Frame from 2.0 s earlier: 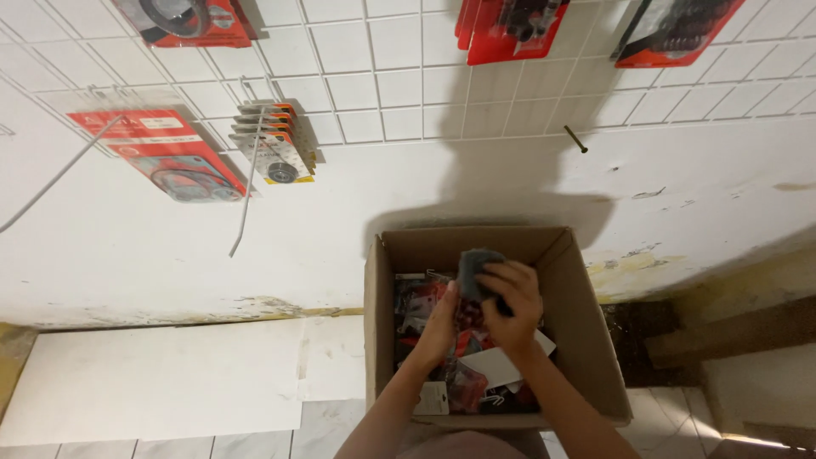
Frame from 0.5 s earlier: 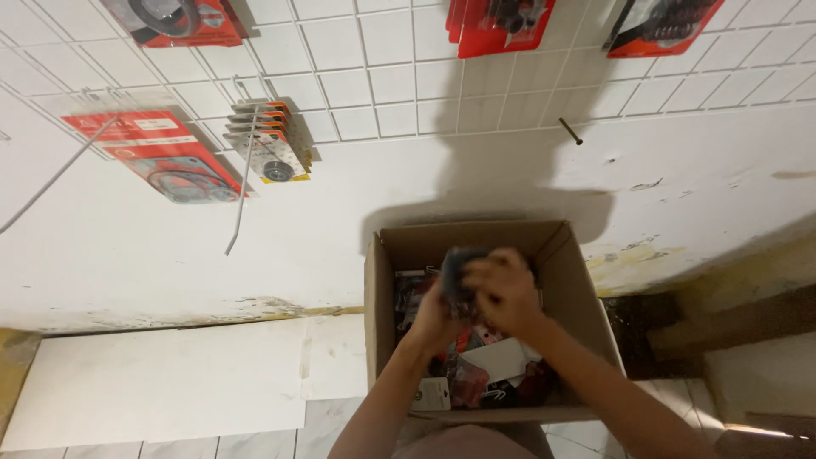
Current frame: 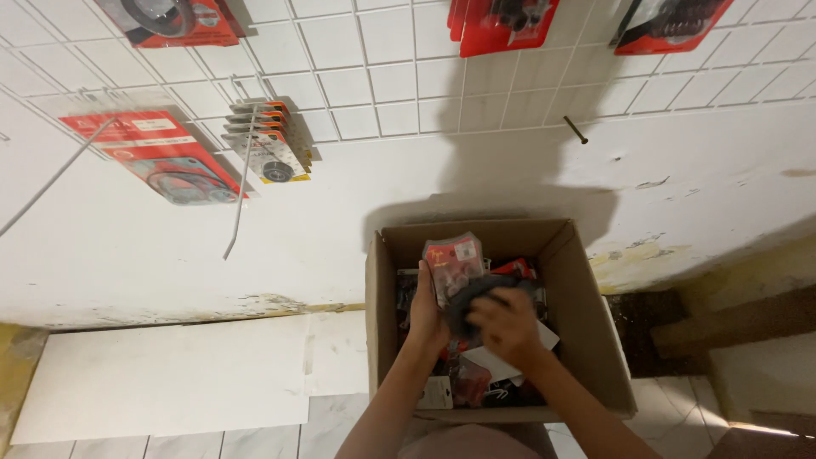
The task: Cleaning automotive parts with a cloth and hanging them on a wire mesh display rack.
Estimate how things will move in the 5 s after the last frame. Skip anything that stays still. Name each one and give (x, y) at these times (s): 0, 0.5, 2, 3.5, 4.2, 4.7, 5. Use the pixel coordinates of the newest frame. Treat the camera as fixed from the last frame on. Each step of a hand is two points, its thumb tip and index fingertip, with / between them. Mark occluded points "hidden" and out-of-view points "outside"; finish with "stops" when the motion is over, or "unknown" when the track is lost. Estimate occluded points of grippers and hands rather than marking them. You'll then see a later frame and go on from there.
dark grey cloth: (477, 302) (495, 282) (504, 266) (442, 308) (446, 308) (483, 273) (474, 271)
clear and red blister pack of small parts: (455, 269) (457, 278) (476, 282) (456, 285) (462, 284) (460, 301) (458, 307)
left hand: (420, 258)/(431, 264) (430, 261)/(454, 264) (448, 269)/(427, 253) (443, 286)/(460, 265) (443, 269)/(457, 261) (450, 275)/(459, 272) (450, 284)/(455, 276)
right hand: (478, 319)/(466, 318) (506, 292)/(487, 292) (479, 272)/(513, 260) (449, 326)/(451, 326) (448, 320)/(446, 309) (470, 282)/(478, 278) (471, 295)/(478, 282)

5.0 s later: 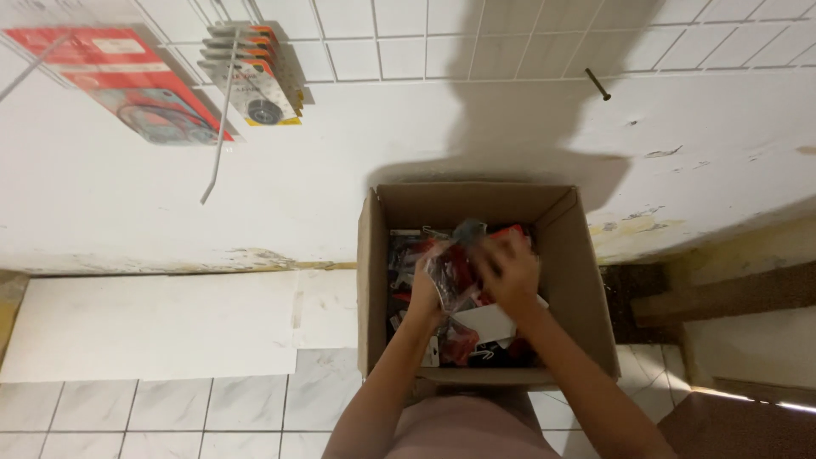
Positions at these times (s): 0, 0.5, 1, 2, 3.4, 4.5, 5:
dark grey cloth: (473, 240) (452, 247) (442, 280) (514, 235) (478, 250) (476, 248) (445, 299)
clear and red blister pack of small parts: (453, 275) (457, 264) (458, 254) (460, 265) (451, 277) (458, 275) (465, 262)
left hand: (447, 252)/(452, 244) (439, 253)/(441, 241) (456, 251)/(464, 228) (484, 270)/(470, 240) (443, 250)/(453, 243) (445, 253)/(453, 247) (451, 248)/(463, 247)
right hand: (468, 265)/(476, 251) (459, 257)/(467, 248) (446, 303)/(443, 289) (512, 235)/(517, 231) (467, 260)/(470, 251) (454, 282)/(453, 267) (455, 280)/(463, 268)

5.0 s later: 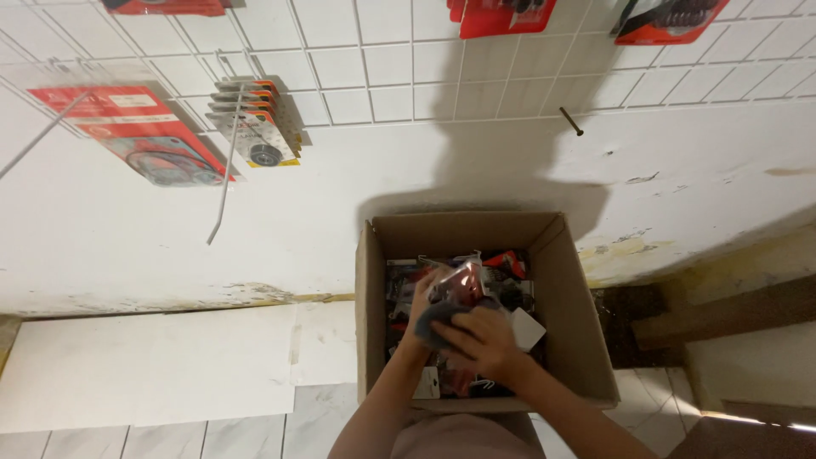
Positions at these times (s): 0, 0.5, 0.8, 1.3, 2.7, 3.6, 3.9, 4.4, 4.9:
dark grey cloth: (440, 324) (469, 270) (455, 283) (473, 264) (448, 302) (479, 263) (464, 280) (468, 265) (442, 314)
clear and red blister pack of small parts: (459, 287) (444, 302) (446, 299) (456, 299) (457, 277) (456, 297) (446, 298) (454, 296) (460, 281)
right hand: (449, 304)/(456, 292) (460, 291)/(465, 278) (452, 313)/(453, 299) (473, 275)/(478, 271) (448, 318)/(448, 299) (468, 272)/(478, 267) (460, 305)/(464, 292) (462, 272)/(470, 271) (439, 322)/(444, 317)

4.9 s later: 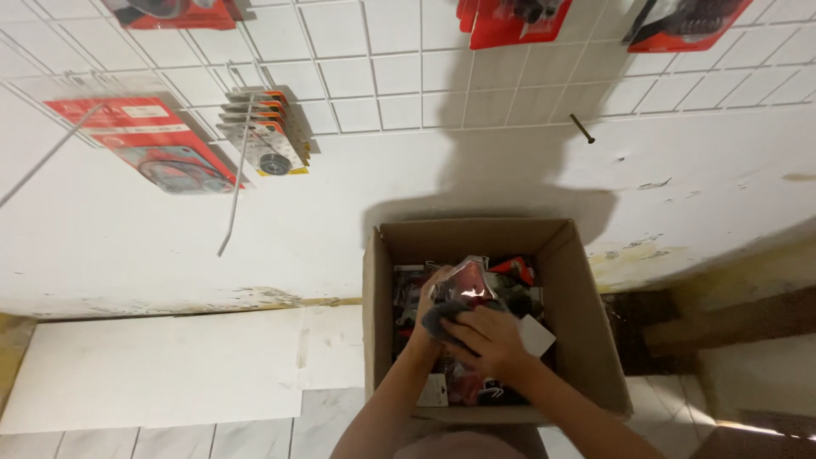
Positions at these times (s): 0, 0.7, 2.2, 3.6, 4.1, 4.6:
dark grey cloth: (447, 320) (444, 302) (442, 288) (460, 265) (440, 310) (475, 258)
clear and red blister pack of small parts: (465, 286) (464, 282) (459, 276) (451, 299) (460, 280) (454, 297)
left hand: (448, 272)/(458, 279) (452, 266)/(463, 256) (469, 296)/(463, 270) (449, 268)/(460, 269) (450, 274)/(457, 250) (446, 267)/(463, 258)
right hand: (444, 329)/(449, 324) (443, 312)/(454, 304) (443, 294)/(454, 288) (462, 269)/(471, 264) (432, 325)/(432, 314) (467, 281)/(474, 279)

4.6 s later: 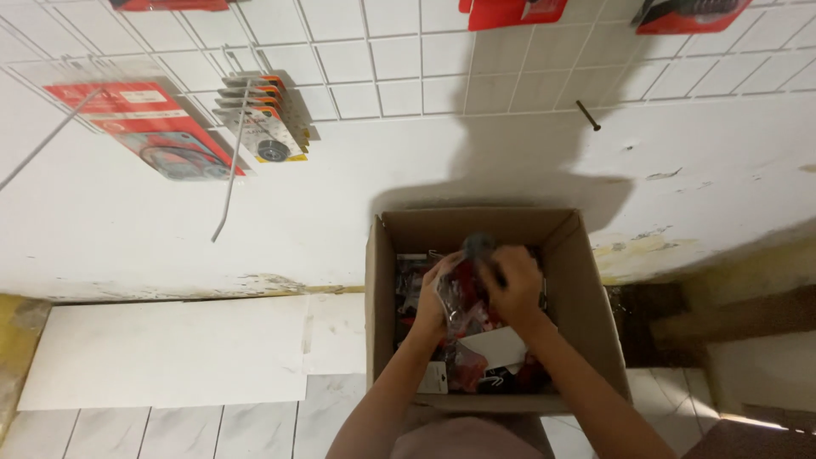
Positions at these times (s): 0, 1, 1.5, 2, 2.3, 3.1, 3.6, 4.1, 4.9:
dark grey cloth: (481, 252) (476, 266) (479, 284) (495, 301) (545, 248) (514, 256) (497, 275) (512, 247) (521, 260)
clear and red blister pack of small parts: (459, 291) (455, 295) (463, 291) (472, 266) (459, 250) (485, 276) (488, 261) (496, 284) (498, 277)
left hand: (451, 260)/(468, 252) (453, 264)/(464, 260) (458, 263)/(470, 256) (462, 263)/(430, 242) (440, 244)/(444, 235) (477, 245)/(480, 243) (457, 257)/(495, 264) (475, 259)/(510, 261) (468, 226)/(488, 253)
right hand: (472, 275)/(479, 273) (464, 288)/(476, 290) (489, 268)/(488, 252) (486, 275)/(506, 268) (543, 246)/(550, 233) (529, 272)/(492, 268) (505, 290)/(474, 288) (534, 260)/(504, 246) (544, 278)/(514, 256)

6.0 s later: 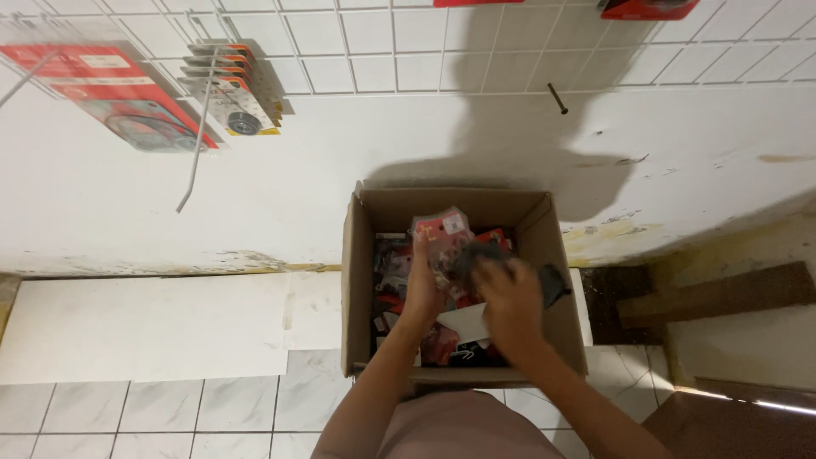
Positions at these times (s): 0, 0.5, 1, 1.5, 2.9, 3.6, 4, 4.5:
dark grey cloth: (485, 264) (472, 266) (493, 251) (470, 262) (470, 240) (472, 222) (482, 214) (470, 245)
clear and red blister pack of small parts: (445, 244) (449, 239) (449, 239) (453, 234) (456, 260) (458, 255) (452, 236) (432, 227)
left hand: (424, 225)/(435, 226) (425, 229)/(452, 235) (415, 220)/(462, 219) (429, 226)/(468, 229) (427, 234)/(453, 237) (435, 210)/(461, 221) (425, 204)/(453, 215) (439, 206)/(405, 206)
right hand: (492, 281)/(474, 266) (476, 279)/(448, 269) (505, 274)/(477, 260) (486, 278)/(462, 259) (463, 262)/(449, 258) (490, 245)/(449, 230) (501, 237)/(475, 218) (476, 275)/(456, 254)

